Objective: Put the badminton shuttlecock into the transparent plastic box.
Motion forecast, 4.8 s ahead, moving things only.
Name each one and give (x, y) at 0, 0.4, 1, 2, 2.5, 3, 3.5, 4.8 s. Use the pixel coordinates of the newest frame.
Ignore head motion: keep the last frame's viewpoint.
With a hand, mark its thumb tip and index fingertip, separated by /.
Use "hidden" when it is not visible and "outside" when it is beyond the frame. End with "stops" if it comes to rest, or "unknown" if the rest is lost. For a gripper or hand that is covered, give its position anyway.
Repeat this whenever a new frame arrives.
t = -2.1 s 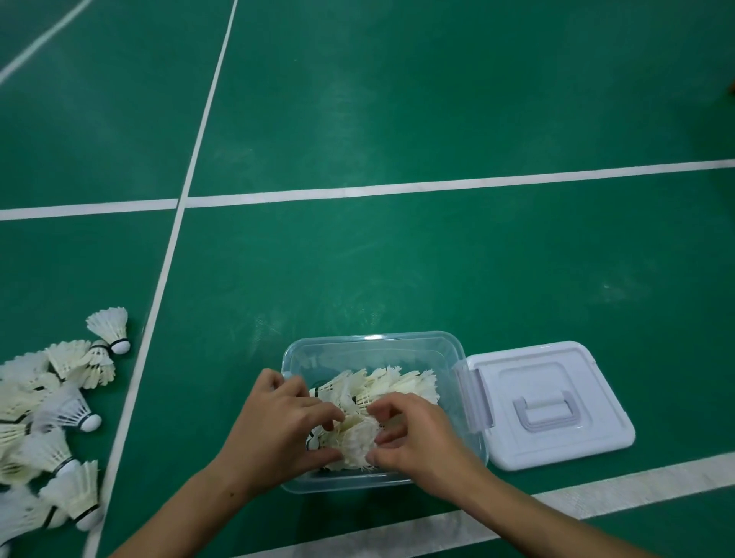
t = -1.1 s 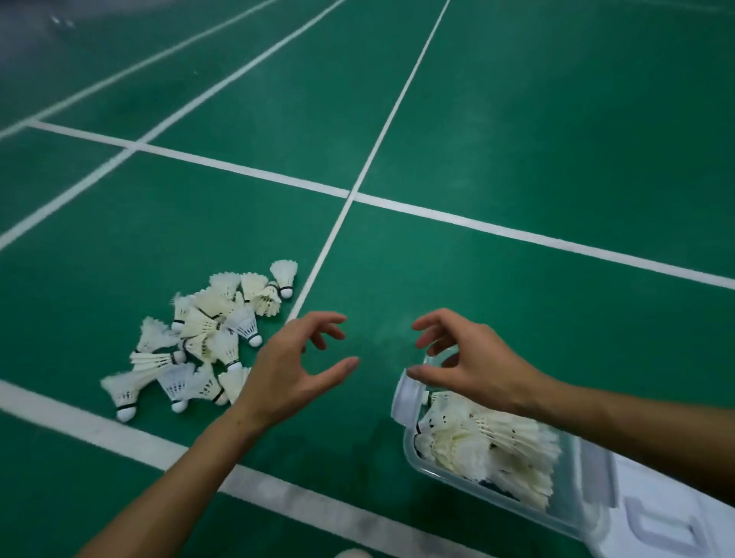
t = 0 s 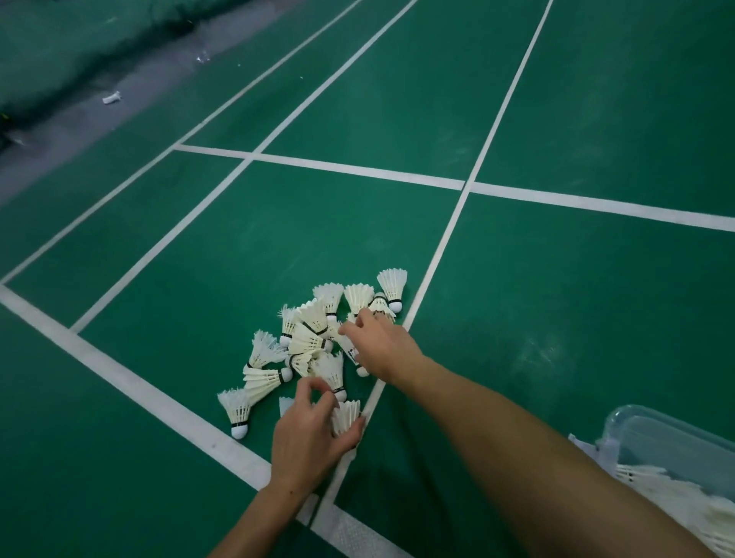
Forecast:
white shuttlecock: (353, 352) (376, 370) (617, 406) outside outside outside outside outside
worn cream shuttlecock: hidden (367, 330) (391, 339) stops
bunch of cream and white shuttlecocks: (339, 414) (349, 408) (468, 415) outside (612, 508) (616, 508) outside outside
left hand: (364, 417)/(331, 416) (365, 418)/(336, 418) (504, 439)/(462, 427) outside outside/(710, 536) outside/(727, 535) outside outside
right hand: (365, 349)/(351, 325) (387, 359)/(371, 336) (624, 407)/(591, 345) outside outside outside outside outside

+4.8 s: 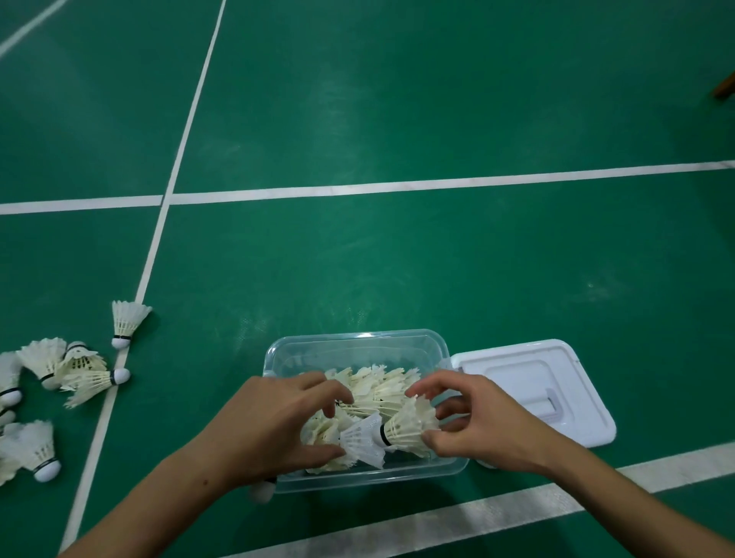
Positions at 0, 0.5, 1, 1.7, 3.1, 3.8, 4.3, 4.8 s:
worn cream shuttlecock: (94, 383) (94, 383) (94, 383) (94, 383) (94, 383) (94, 383) (94, 383) (78, 392)
bunch of cream and white shuttlecocks: (296, 431) (301, 419) (305, 420) (328, 411) (381, 425) (355, 444) stops
left hand: (342, 454)/(347, 404) (365, 460)/(366, 409) (357, 461)/(358, 414) (381, 388)/(387, 348) (383, 453)/(374, 409) (311, 384)/(298, 355) (3, 420)/outside (60, 447)/(18, 432)
right hand: (425, 441)/(407, 399) (419, 447)/(410, 407) (384, 444)/(380, 395) (348, 422)/(338, 371) (395, 446)/(384, 397) (376, 425)/(370, 362) (49, 391)/(56, 355) (86, 384)/(55, 372)

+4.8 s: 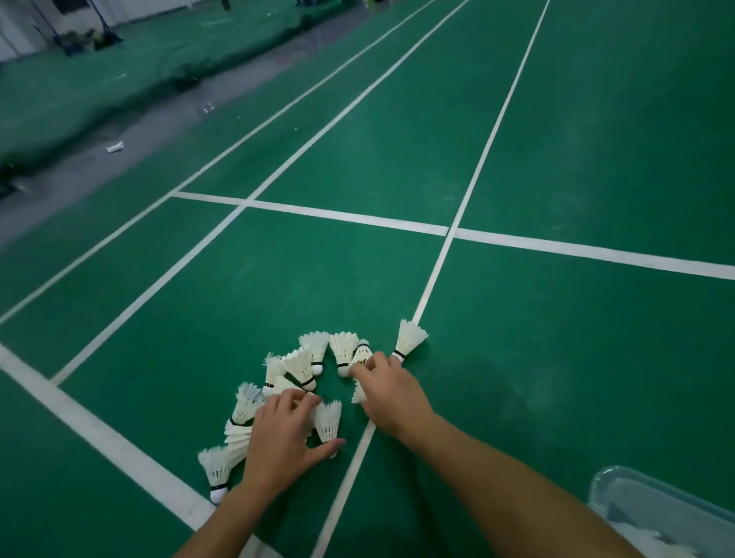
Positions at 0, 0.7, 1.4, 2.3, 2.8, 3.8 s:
worn cream shuttlecock: (361, 391) (373, 405) outside outside outside outside
pair of white and cream shuttlecocks: (326, 421) (340, 424) outside outside outside hidden
left hand: (345, 439)/(319, 405) (359, 431)/(343, 414) outside/(658, 544) outside outside outside
right hand: (373, 391)/(356, 369) (373, 417)/(376, 389) outside outside outside outside

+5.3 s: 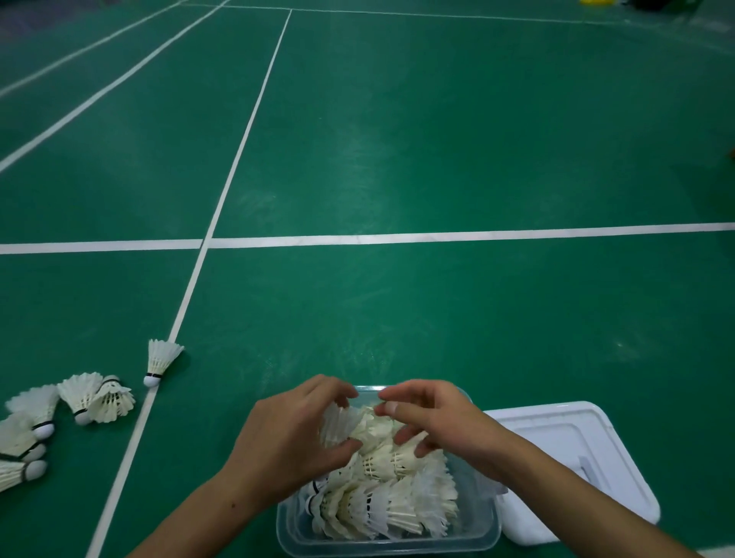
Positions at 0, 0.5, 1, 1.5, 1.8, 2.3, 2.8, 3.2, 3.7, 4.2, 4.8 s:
pair of white and cream shuttlecocks: (338, 425) (381, 416) (392, 413) (381, 418) (380, 417) (399, 415) (419, 413) (401, 419) (391, 419) (378, 424) (378, 424)
left hand: (365, 447)/(358, 396) (381, 455)/(361, 376) (373, 459)/(371, 426) (380, 435)/(375, 395) (383, 422)/(363, 374) (425, 437)/(386, 337) (398, 448)/(388, 402) (386, 449)/(382, 410) (384, 444)/(374, 412) (294, 404)/(275, 368) (97, 416)/(63, 393)
right hand: (386, 406)/(381, 395) (383, 427)/(382, 384) (390, 430)/(414, 396) (366, 431)/(401, 408) (379, 434)/(412, 392) (360, 464)/(361, 393) (435, 424)/(457, 379) (402, 444)/(414, 395) (397, 448)/(412, 405) (356, 432)/(369, 367) (135, 393)/(151, 352)

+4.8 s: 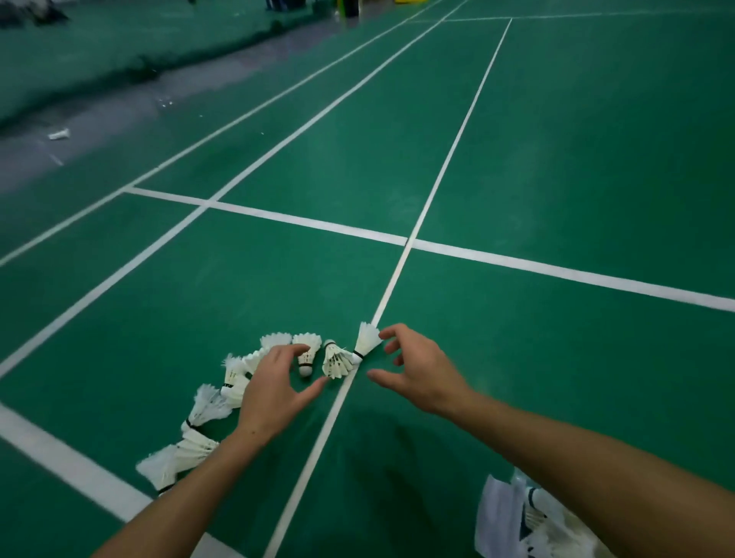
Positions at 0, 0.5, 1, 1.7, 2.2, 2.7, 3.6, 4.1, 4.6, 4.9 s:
white feather shuttlecock: (366, 341) (364, 341) (372, 359) outside outside outside hidden hidden hidden hidden
pair of cream shuttlecocks: (323, 356) (334, 357) (335, 375) (502, 475) (505, 484) (651, 548) (712, 550) outside outside outside
left hand: (328, 379)/(309, 349) (355, 360)/(334, 338) (360, 371)/(343, 359) (551, 462)/(524, 440) (541, 470)/(527, 453) outside/(675, 523) outside/(696, 515) outside outside/(728, 550) outside/(707, 533)
right hand: (367, 374)/(382, 340) (377, 346)/(358, 317) (383, 369)/(380, 349) outside outside outside/(733, 541) outside/(716, 511) outside outside outside

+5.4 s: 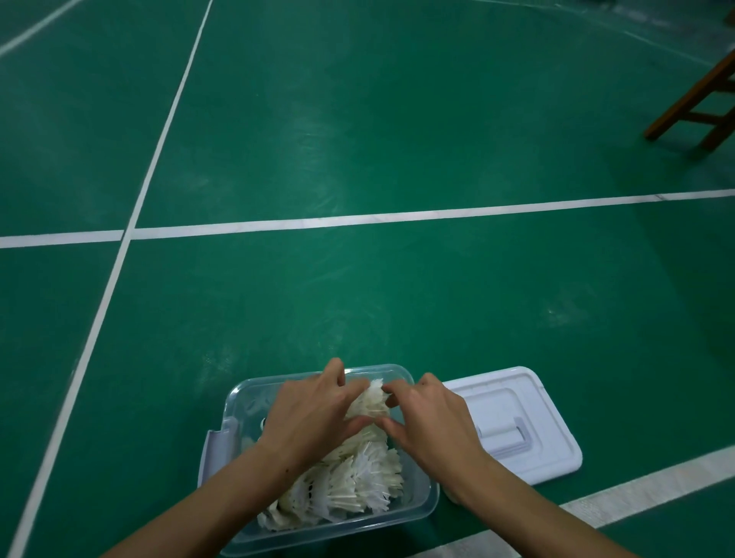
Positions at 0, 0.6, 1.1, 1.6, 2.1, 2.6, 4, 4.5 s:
pair of cream shuttlecocks: (365, 403) (323, 419) (285, 405) (278, 432) (266, 436) (241, 451) hidden hidden
left hand: (375, 423)/(361, 392) (327, 366)/(323, 316) (248, 325)/(270, 303) (210, 378)/(221, 353) (214, 382)/(222, 359) (147, 406)/(156, 378) outside outside
right hand: (372, 408)/(382, 383) (319, 430)/(326, 380) (291, 414)/(293, 356) (273, 456)/(281, 399) (253, 453)/(264, 395) (231, 450)/(256, 373) outside outside

